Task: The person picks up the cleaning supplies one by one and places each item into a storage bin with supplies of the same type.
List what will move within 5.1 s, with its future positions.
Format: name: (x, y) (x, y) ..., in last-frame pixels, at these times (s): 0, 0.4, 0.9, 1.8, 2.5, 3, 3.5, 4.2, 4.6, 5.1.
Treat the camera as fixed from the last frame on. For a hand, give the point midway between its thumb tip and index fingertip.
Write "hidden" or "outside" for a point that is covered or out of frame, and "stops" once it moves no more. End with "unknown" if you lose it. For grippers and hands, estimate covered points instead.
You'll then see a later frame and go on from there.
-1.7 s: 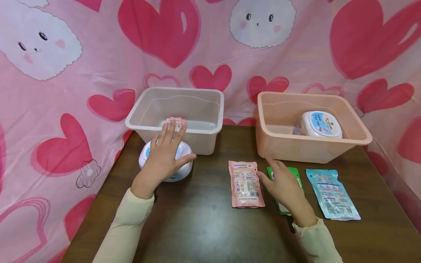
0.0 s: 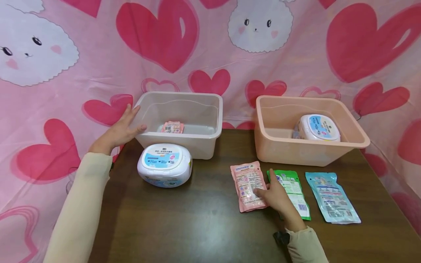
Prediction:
pink refill pouch: (249, 187) (248, 185) (245, 180) (245, 156) (239, 146) (234, 137) (230, 128) (225, 120) (222, 118) (219, 114)
right hand: (264, 181) (255, 181) (253, 174) (256, 152) (251, 142) (245, 133) (240, 123) (235, 115) (232, 112) (227, 108)

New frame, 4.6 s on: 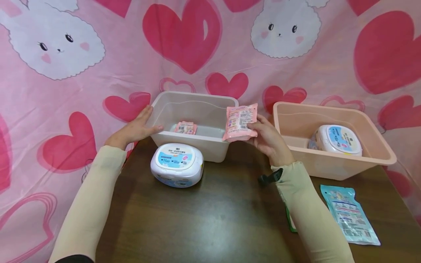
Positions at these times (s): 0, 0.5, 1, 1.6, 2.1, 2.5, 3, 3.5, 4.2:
pink refill pouch: (240, 123) (237, 119) (238, 117) (207, 132) stops
green refill pouch: (291, 222) (291, 222) (291, 222) (291, 222) (291, 222) (291, 222) (291, 222) (291, 222) (303, 209)
right hand: (249, 116) (245, 112) (246, 112) (251, 100) (256, 125) (273, 148) (304, 175) (351, 194) (319, 196)

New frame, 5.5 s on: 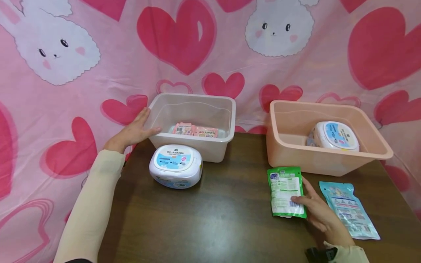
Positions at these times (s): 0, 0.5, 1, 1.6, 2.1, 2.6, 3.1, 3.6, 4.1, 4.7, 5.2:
green refill pouch: (286, 192) (280, 190) (268, 177) (263, 157) (255, 136) (247, 124) (244, 118) (244, 115) (242, 114) (237, 113) (212, 132)
right hand: (297, 185) (292, 180) (280, 167) (275, 147) (266, 126) (255, 114) (252, 109) (251, 106) (249, 105) (243, 102) (241, 97)

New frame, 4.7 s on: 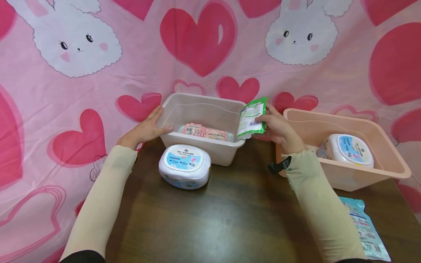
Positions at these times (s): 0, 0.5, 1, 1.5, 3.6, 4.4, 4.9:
green refill pouch: (253, 118) (225, 135) stops
light blue refill pouch: (363, 227) (363, 227) (363, 227) (363, 227) (351, 225) (315, 212) (291, 196)
right hand: (258, 108) (256, 102) (261, 128) (275, 165) (362, 216) (324, 202) (298, 185)

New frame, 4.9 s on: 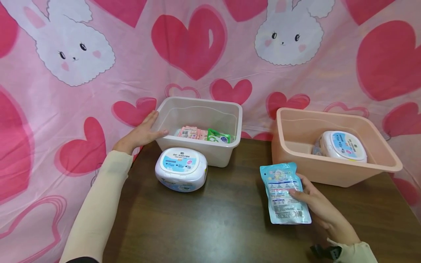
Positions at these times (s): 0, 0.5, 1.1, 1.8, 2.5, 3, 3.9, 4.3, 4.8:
light blue refill pouch: (285, 194) (272, 180) (275, 180) (270, 177) (261, 157) (263, 145) (250, 124) stops
right hand: (291, 183) (280, 170) (284, 169) (278, 166) (267, 147) (270, 133) (258, 114) (256, 113) (256, 111)

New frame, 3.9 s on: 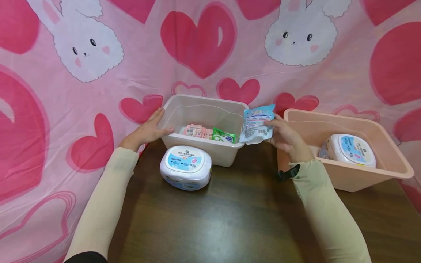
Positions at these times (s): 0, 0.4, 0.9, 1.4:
light blue refill pouch: (258, 124) (257, 123) (257, 121) (235, 119)
right hand: (266, 115) (264, 113) (264, 112) (261, 102)

